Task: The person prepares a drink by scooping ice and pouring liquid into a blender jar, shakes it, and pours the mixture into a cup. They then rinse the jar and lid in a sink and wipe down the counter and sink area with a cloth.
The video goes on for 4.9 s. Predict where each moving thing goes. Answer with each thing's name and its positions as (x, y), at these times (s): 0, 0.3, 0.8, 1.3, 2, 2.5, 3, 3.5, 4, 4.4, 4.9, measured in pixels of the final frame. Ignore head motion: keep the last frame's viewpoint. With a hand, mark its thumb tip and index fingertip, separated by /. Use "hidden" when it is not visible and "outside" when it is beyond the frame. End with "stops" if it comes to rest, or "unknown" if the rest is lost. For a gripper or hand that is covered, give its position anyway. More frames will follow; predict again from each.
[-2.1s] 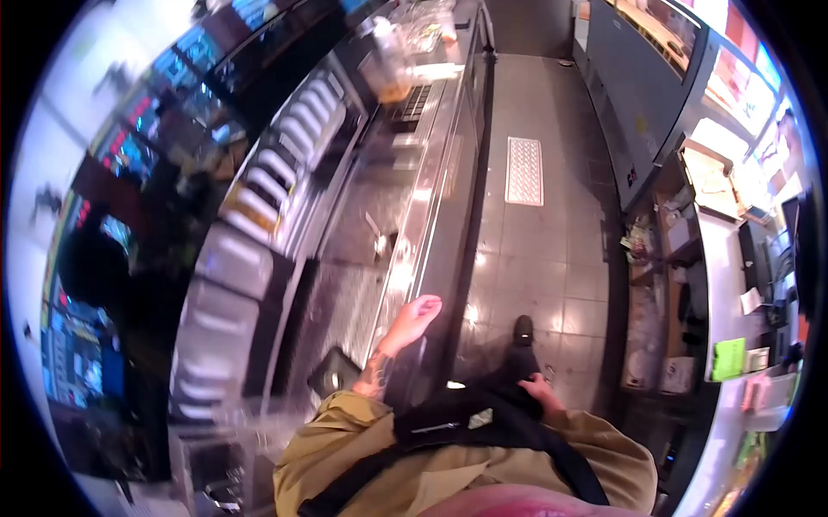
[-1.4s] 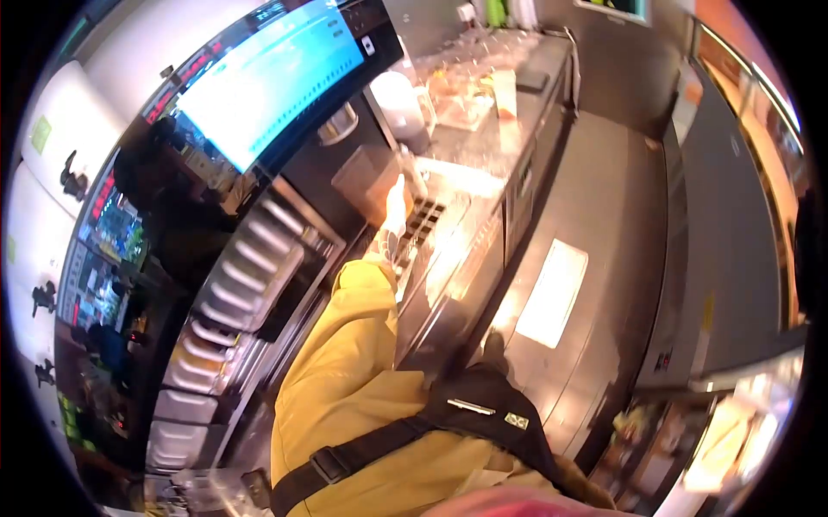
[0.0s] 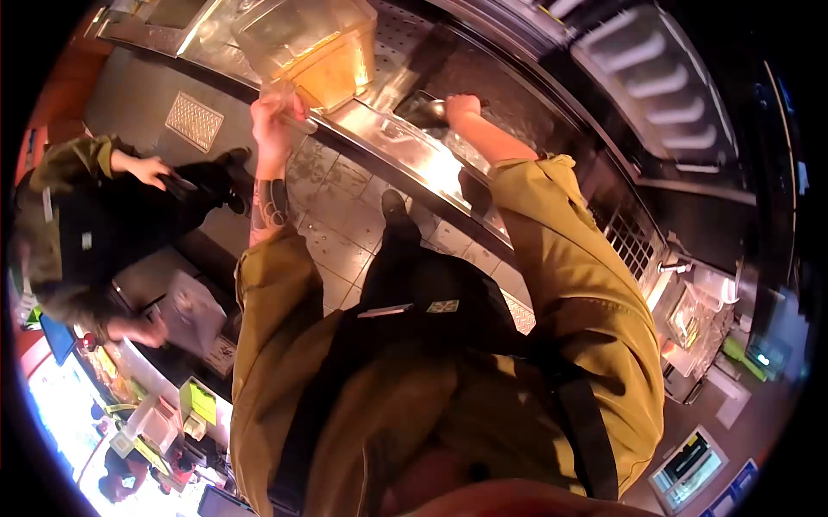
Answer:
clear blender jar with orange fruit: (310, 49) (281, 29) (334, 46) (353, 6) (347, 31) (348, 37) (355, 42) (354, 40) (312, 19) outside hidden
metal ice scoop: (432, 110) (470, 107) (466, 102) (545, 8) (477, 113) (522, 104) (484, 104) (460, 105) (533, 79) outside hidden
left hand: (270, 101)/(293, 110) (254, 71)/(278, 77) (287, 77)/(286, 73) (310, 45)/(329, 47) (298, 60)/(317, 60) (275, 47)/(297, 62) (280, 45)/(299, 61) (282, 45)/(302, 64) (289, 101)/(317, 114) (281, 96)/(314, 104) (129, 151)/(155, 155)
right hand: (448, 113)/(450, 109) (513, 133)/(518, 136) (484, 114)/(488, 113) (591, 59)/(587, 50) (497, 118)/(501, 121) (544, 139)/(547, 132) outside (460, 120)/(469, 120) (576, 120)/(579, 117) (538, 27)/(542, 41) (266, 19)/(289, 11)

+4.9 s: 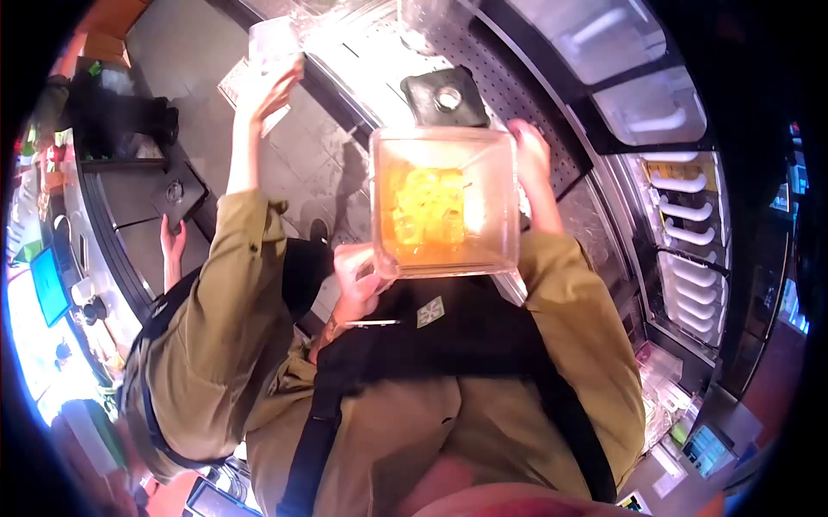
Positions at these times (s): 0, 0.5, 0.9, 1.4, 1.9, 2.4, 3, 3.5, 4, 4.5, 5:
clear blender jar with orange fruit: (442, 203) (328, 104) (295, 84) (263, 65) (178, 22) hidden hidden hidden hidden hidden hidden
clear blender jar with red fruit: hidden hidden hidden hidden hidden (648, 454) (654, 384) (650, 341) (540, 149) (516, 145) (516, 145)
black square blender lid: (445, 100) (472, 87) (300, 49) (246, 27) hidden hidden hidden hidden hidden hidden hidden
clear plastic shaker cup: hidden outside outside outside (553, 185) (556, 435) (610, 407) (599, 419) (564, 415) (660, 402) (666, 392)
left hand: (380, 274)/(390, 270) (281, 164)/(283, 180) (267, 138)/(277, 148) (217, 101)/(232, 97) (183, 31)/(178, 25) (531, 428)/(578, 398) (591, 414)/(626, 385) (584, 424)/(604, 396) (559, 418)/(554, 395) (649, 408)/(670, 387) (662, 394)/(679, 377)
right hand: (496, 130)/(511, 128) (455, 88)/(466, 80) (267, 124)/(280, 99) outside (520, 224)/(532, 223) (553, 446)/(560, 443) (642, 391)/(642, 390) (658, 370)/(661, 362) (579, 229)/(579, 228) (682, 467)/(691, 474) (658, 484)/(671, 480)

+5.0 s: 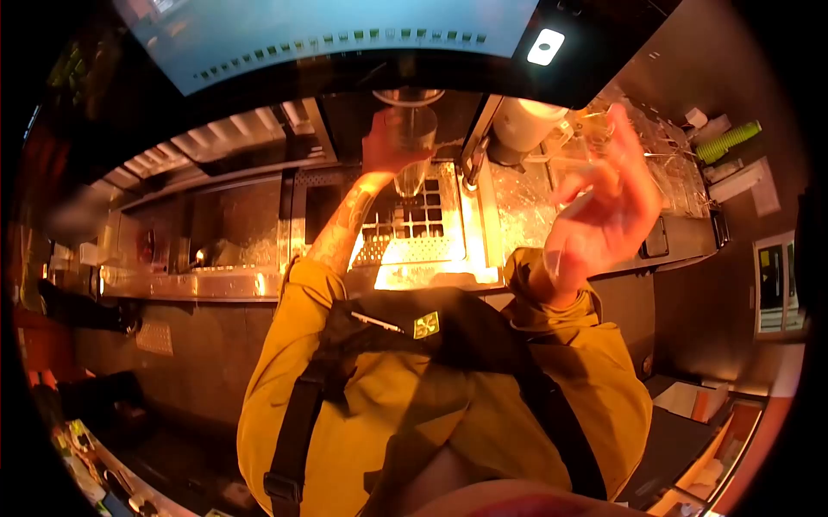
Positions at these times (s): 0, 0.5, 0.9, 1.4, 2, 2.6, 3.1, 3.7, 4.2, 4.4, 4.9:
clear blender jar with red fruit: (142, 243) (142, 243) (142, 243) (142, 243) (142, 243) (141, 262) (127, 250) (132, 254) (135, 257) (134, 258) (116, 249)
metal ice scoop: (203, 256) (203, 256) (203, 256) (203, 256) (200, 249) (247, 216) (128, 203) (263, 227) (214, 185) (151, 166) (204, 234)
left hand: (429, 152)/(393, 112) (422, 163)/(388, 121) (416, 170)/(387, 123) (146, 261)/(145, 260) (113, 270)/(120, 266) (109, 284)/(119, 280) (115, 279)/(126, 277) (110, 280)/(123, 274) (105, 284)/(114, 275) (108, 283)/(119, 277) (132, 293)/(132, 293)
right hand: (562, 216)/(613, 132) (485, 263)/(483, 257) (423, 263)/(421, 258) (175, 248)/(182, 259) (189, 240)/(194, 242) (236, 224)/(242, 219) (112, 212)/(120, 200) (258, 225)/(263, 222) (196, 195)/(201, 193) (139, 186)/(143, 185) (181, 236)/(185, 239)

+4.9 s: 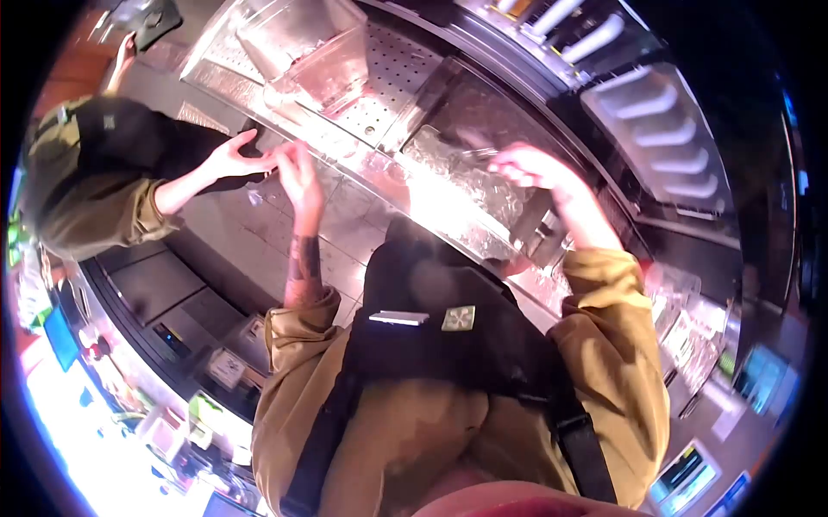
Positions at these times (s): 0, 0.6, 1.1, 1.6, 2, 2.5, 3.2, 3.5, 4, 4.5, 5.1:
metal ice scoop: (474, 145) (436, 151) stops
clear plastic shaker cup: hidden (679, 303) (683, 309) (638, 266) (237, 171) (207, 67) (235, 49) (237, 49) (241, 45) (260, 28) (284, 33)
left hand: (304, 147)/(299, 144) (488, 231)/(488, 231) (669, 326)/(693, 289) (637, 303)/(653, 243) (270, 186)/(220, 160) (212, 56)/(186, 43) (233, 43)/(203, 24) (233, 50)/(201, 32) (231, 47)/(202, 29) (245, 40)/(240, 31) (251, 63)/(262, 54)
right hand: (494, 158)/(498, 169) (555, 293)/(550, 293) (601, 324)/(603, 324) (596, 297)/(595, 297) (312, 40)/(348, 7) outside outside/(154, 17) (206, 3)/(172, 26) (206, 0)/(182, 17) outside/(182, 4) (294, 13)/outside

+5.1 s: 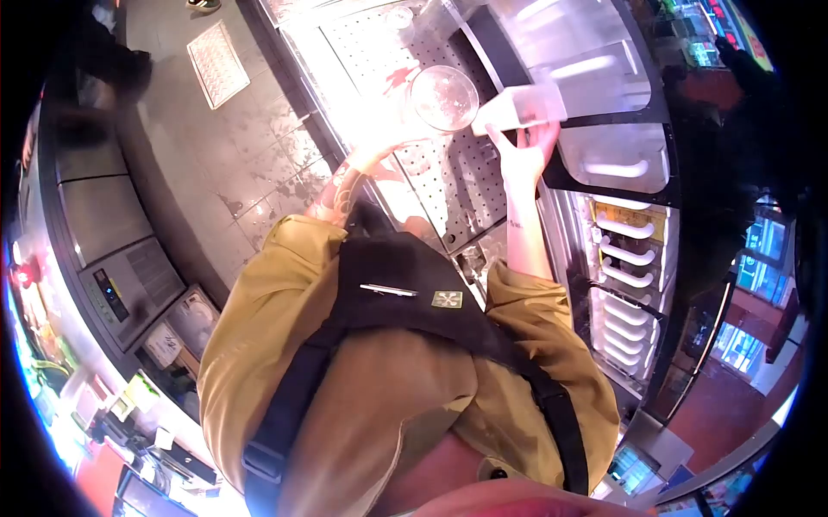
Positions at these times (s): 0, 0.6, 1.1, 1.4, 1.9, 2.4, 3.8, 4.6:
metal ice scoop: (474, 260) (469, 256) (465, 253) (473, 257) (464, 251) (493, 283) (501, 288) (502, 274)
clear plastic shaker cup: (437, 103) (414, 114) (392, 85) (394, 126) (398, 156) (391, 152) (401, 161) (402, 153)
white drink carton: (520, 109) (483, 145) stops
left hand: (415, 137)/(417, 122) outside (439, 150)/(431, 97) (449, 207)/(430, 165) (460, 213)/(429, 169) (430, 217)/(414, 170) (435, 220)/(416, 174) (434, 212)/(413, 170)
right hand: (487, 131)/(548, 107) (463, 177)/(498, 164) (455, 260)/(462, 260) (473, 272)/(480, 274) (473, 265)/(476, 263) (495, 303)/(496, 298) (508, 285)/(508, 284) (500, 292)/(497, 283)

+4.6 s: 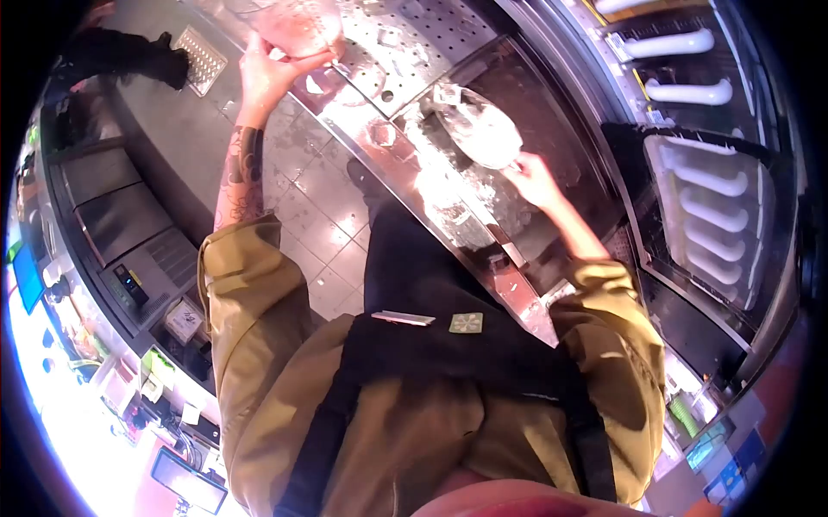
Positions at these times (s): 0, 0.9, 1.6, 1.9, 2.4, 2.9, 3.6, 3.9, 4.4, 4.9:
metal ice scoop: (481, 129) outside (442, 131) (457, 134) (522, 108) (515, 130) (506, 156) (473, 153) (448, 115) (448, 115)
clear plastic shaker cup: (295, 25) (290, 13) (276, 11) (276, 6) (290, 15) (297, 30) (286, 9) (294, 2) stops
steel sliding ice bin cover: hidden (556, 240) (556, 240) (556, 240) (556, 240) (556, 240) (572, 194) (575, 181) (580, 165) (530, 111)
left hand: (327, 57)/(290, 26) (330, 55)/(282, 21) (341, 46)/(296, 23) (337, 52)/(299, 28) (337, 56)/(311, 33) (335, 57)/(295, 25) (337, 62)/(299, 35) (249, 55)/(251, 42) outside unknown
right hand: (500, 169)/(494, 158) (576, 12)/(596, 39) (459, 146)/(461, 145) (483, 160)/(488, 156) (564, 165)/(563, 159) outside/(530, 11) (532, 191)/(520, 199) (510, 172)/(495, 178) (527, 86)/(546, 77) (470, 96)/(475, 131)

